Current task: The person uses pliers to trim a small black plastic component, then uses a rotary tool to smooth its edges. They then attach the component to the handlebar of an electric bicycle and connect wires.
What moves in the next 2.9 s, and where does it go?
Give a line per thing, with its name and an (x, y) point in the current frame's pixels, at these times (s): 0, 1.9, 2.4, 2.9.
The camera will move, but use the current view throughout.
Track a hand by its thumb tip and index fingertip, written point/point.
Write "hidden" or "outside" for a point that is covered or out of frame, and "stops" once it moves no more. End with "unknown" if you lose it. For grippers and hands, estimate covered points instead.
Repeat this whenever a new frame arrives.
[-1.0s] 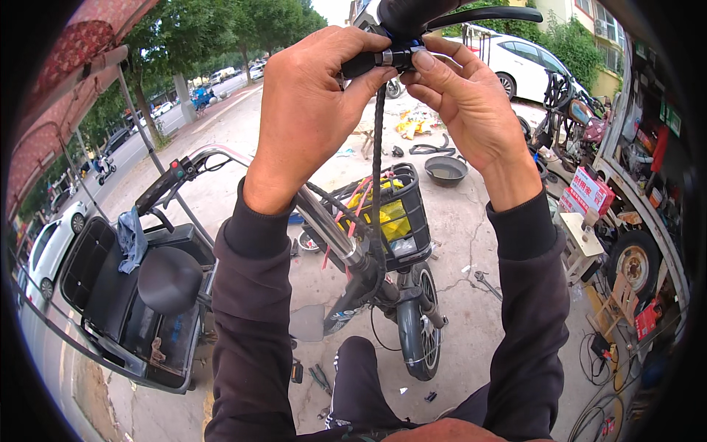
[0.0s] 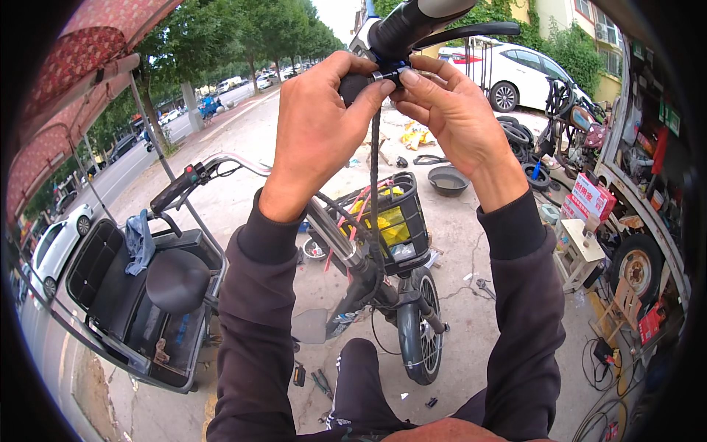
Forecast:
small black plastic switch component: (373, 81) hidden hidden (301, 105)
right hand: (409, 76)/(405, 63) (520, 305)/(518, 303) (417, 424)/(419, 423) (442, 355)/(443, 353)

